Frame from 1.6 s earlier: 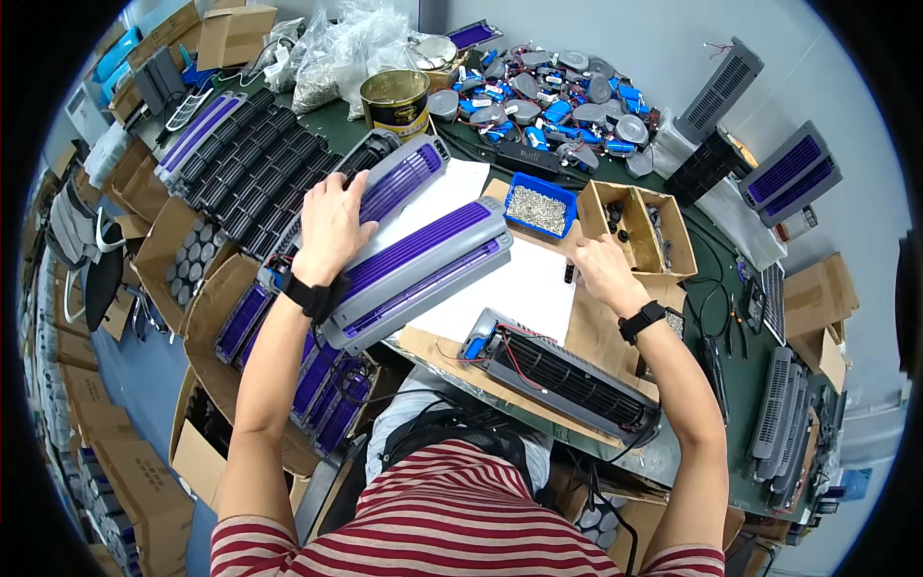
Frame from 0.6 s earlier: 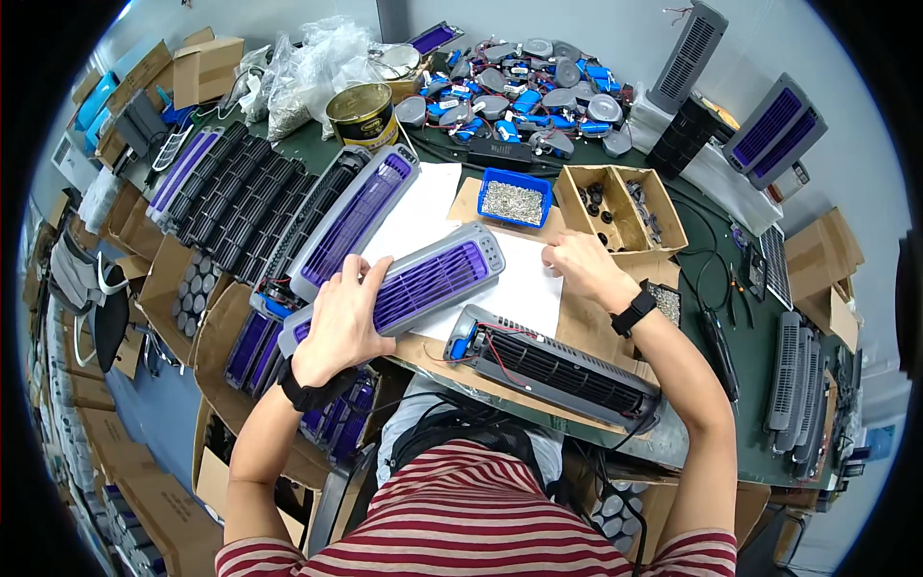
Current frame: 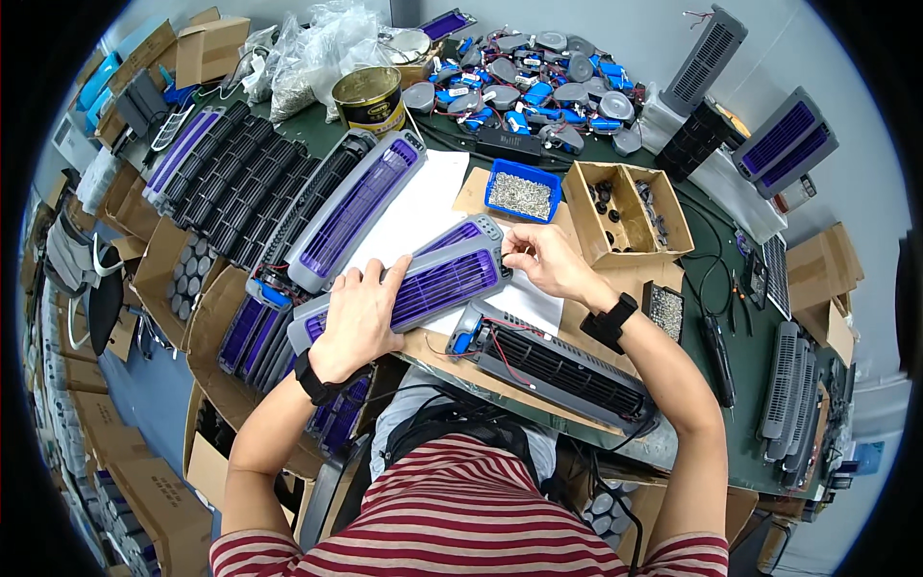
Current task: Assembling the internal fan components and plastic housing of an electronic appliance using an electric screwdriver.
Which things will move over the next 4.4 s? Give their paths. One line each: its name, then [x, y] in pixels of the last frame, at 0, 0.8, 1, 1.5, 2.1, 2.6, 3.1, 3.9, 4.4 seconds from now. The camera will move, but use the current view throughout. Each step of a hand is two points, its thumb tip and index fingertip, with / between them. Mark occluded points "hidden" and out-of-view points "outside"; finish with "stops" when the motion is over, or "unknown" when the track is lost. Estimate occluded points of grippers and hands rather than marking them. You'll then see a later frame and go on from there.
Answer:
gray cover panel with purple grille: [408, 294] [408, 299] [400, 256] [377, 213] [380, 229] stops
gray cover panel with purple grille: [437, 245] [437, 245] [437, 245] [437, 245] [424, 275] [415, 280] [404, 272] [404, 272] [422, 276]
white sheet of black stickers: [776, 274] [776, 274] [776, 274] [776, 274] [776, 274] [776, 274] [777, 266] [782, 271] [819, 278]
small black button sticker: [506, 265] [500, 267] [469, 205] hidden hidden hidden hidden hidden hidden
left hand: [392, 339]/[404, 257] [393, 338]/[401, 259] [383, 308]/[374, 228] [358, 236]/[362, 183] [407, 329]/[399, 267] [418, 353]/[425, 293] [421, 371]/[420, 329] [428, 354]/[427, 306] [428, 350]/[427, 298]
right hand: [507, 261]/[512, 258] [494, 257]/[498, 253] [519, 265]/[520, 242] [722, 304]/[717, 282] [798, 367]/[797, 360] [807, 323]/[806, 322] [769, 290]/[770, 292] [776, 290]/[779, 296] [849, 276]/[848, 266]

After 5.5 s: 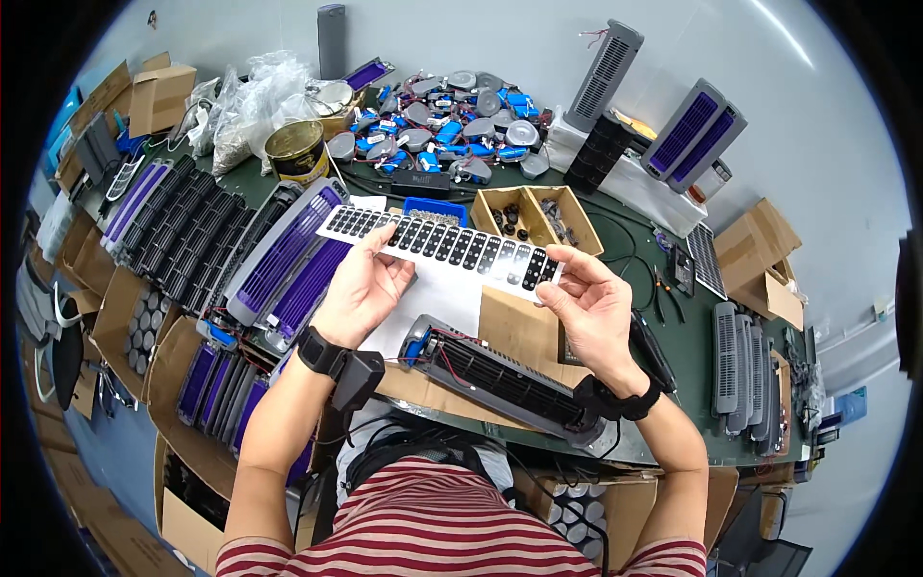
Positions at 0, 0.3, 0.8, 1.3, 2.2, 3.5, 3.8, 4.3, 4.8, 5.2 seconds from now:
gray cover panel with purple grille: [351, 318] [351, 321] [351, 321] [353, 309] [353, 339] [344, 339] [343, 339] [324, 282] [309, 254] [355, 304]
white sheet of black stickers: [440, 245] [459, 178] [450, 214] [430, 218] [430, 218] [430, 218] [430, 218] [430, 218] [430, 204] [437, 207]
small black button sticker: [549, 274] [578, 252] [562, 256] [469, 294] [455, 280] [414, 309] [414, 305] [425, 297] [437, 287] [449, 278]
left hand: [390, 222]/[400, 222] [421, 147]/[431, 142] [401, 180]/[399, 187] [350, 362]/[339, 303] [334, 385]/[330, 308] [329, 394]/[330, 307] [330, 393]/[332, 310] [315, 348]/[292, 269] [303, 319]/[275, 255] [323, 354]/[331, 278]
right hand: [538, 290]/[545, 250] [569, 260]/[579, 231] [574, 256]/[576, 244] [483, 300]/[481, 288] [468, 284]/[455, 273] [418, 299]/[403, 298] [412, 292]/[407, 283] [463, 264]/[468, 250] [478, 243]/[488, 203] [498, 293]/[496, 242]

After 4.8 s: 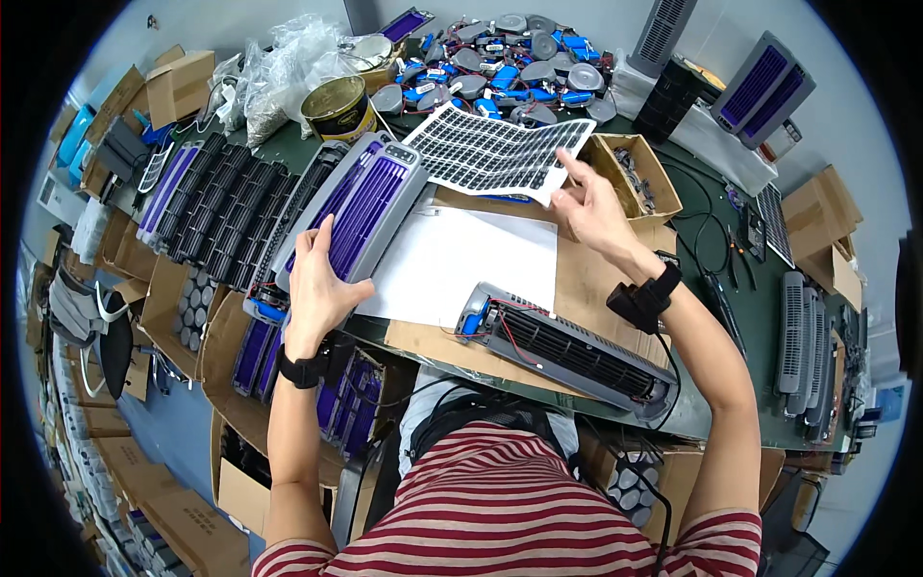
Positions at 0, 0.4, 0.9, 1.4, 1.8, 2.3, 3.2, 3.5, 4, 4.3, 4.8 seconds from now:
gray cover panel with purple grille: [363, 216] [420, 272] [458, 277] [326, 292] [408, 269] [388, 248] [451, 218] [449, 216] [443, 210] [438, 214] [448, 214]
gray fan housing with black rotor and wires: [568, 348] [568, 348] [568, 348] [565, 344] [602, 349] [623, 345] stops
left hand: [361, 285]/[326, 218] [385, 323]/[391, 243] [490, 353]/[445, 249] [366, 330]/[372, 263] [455, 333]/[475, 286] [446, 313]/[453, 264] [513, 346]/[532, 259] [518, 355]/[538, 263] [518, 365]/[545, 276] [526, 359]/[534, 268] [526, 360]/[541, 269]
right hand: [553, 196]/[561, 152] [580, 256]/[576, 197] [542, 377]/[543, 340] [597, 343]/[600, 325] [643, 334]/[628, 321] [511, 364]/[510, 349] [552, 336]/[545, 318] [538, 334]/[558, 324] [535, 331]/[559, 319] stops

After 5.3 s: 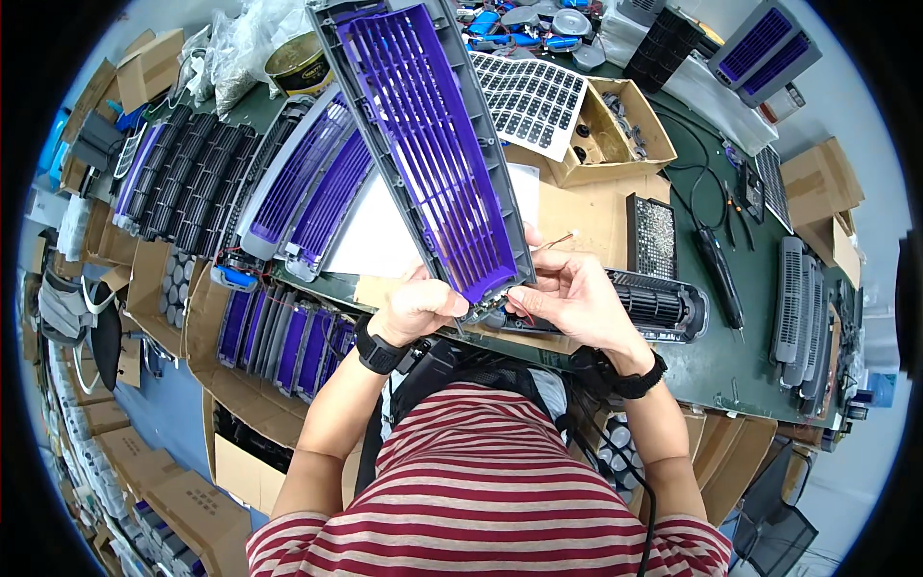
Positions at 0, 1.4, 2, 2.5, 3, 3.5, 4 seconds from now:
gray cover panel with purple grille: [428, 156] [397, 157] [421, 190] [399, 147] [402, 139] [386, 139] [363, 140]
left hand: [468, 305]/[516, 208] [464, 281]/[462, 239] [399, 263]/[485, 209] [455, 231]/[483, 189] [470, 246]/[495, 190] [488, 276]/[504, 196] [499, 295]/[510, 209]
right hand: [513, 301]/[501, 268] [564, 234]/[579, 205] [538, 241]/[543, 226] [530, 257]/[520, 247] [509, 267]/[517, 247] [515, 264]/[531, 247] [509, 268]/[520, 243]

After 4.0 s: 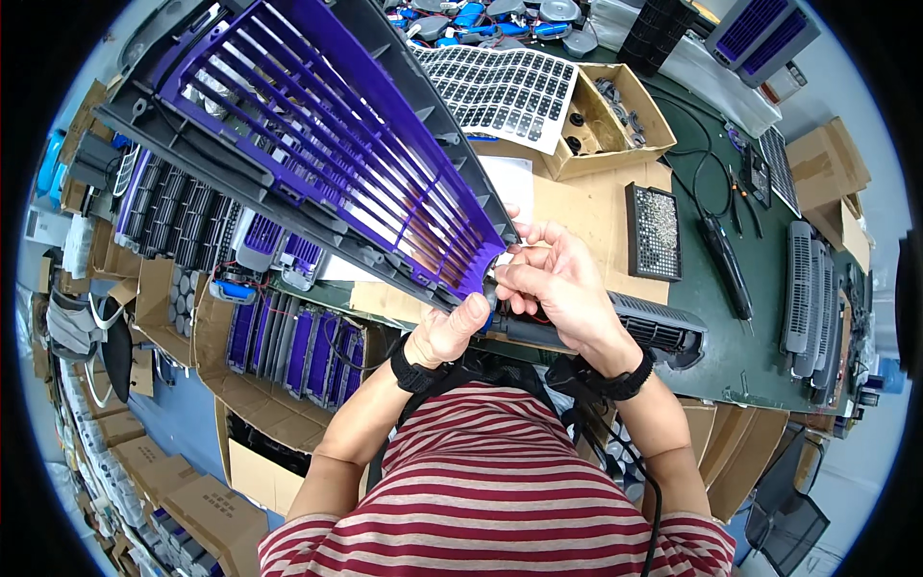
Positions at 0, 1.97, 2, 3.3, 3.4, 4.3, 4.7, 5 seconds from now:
gray cover panel with purple grille: [339, 151] [362, 150] [365, 147] [344, 179] [342, 178] [348, 180] [358, 173] [374, 166]
left hand: [483, 305]/[498, 209] [459, 286]/[486, 216] [458, 284]/[488, 216] [428, 269]/[456, 215] [418, 270]/[458, 215] [421, 271]/[455, 218] [427, 270]/[454, 220] [413, 268]/[467, 210]
right hand: [501, 270]/[512, 243] [495, 280]/[512, 282] [496, 280]/[512, 281] [482, 317]/[470, 304] [474, 318]/[472, 307] [469, 314]/[485, 302] [467, 312]/[482, 311] [476, 312]/[511, 205]

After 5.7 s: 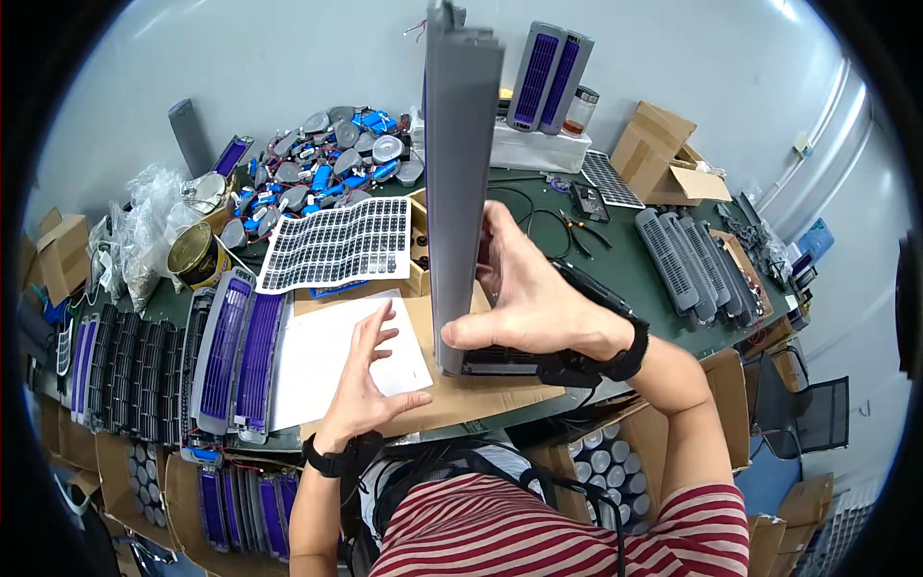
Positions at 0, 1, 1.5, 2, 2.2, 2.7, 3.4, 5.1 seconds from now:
gray cover panel with purple grille: [459, 195] [674, 118] [670, 96] [683, 94] [654, 78] [605, 49] [585, 50] [443, 234]
gray fan housing with black rotor and wires: [522, 358] [536, 339] [483, 282] [477, 344] [444, 297] [477, 289] [417, 323] [459, 392]
small black button sticker: hidden hidden [542, 161] [520, 173] [509, 178] hidden hidden hidden
left hand: [436, 405]/[387, 300] outside/[53, 230] unknown
right hand: [439, 331]/[449, 201] [721, 96]/[648, 89] [688, 108]/[651, 65] [682, 194]/[625, 94] [660, 103]/[613, 48] [589, 74]/[574, 47] [544, 122]/[540, 50] [403, 331]/[368, 338]

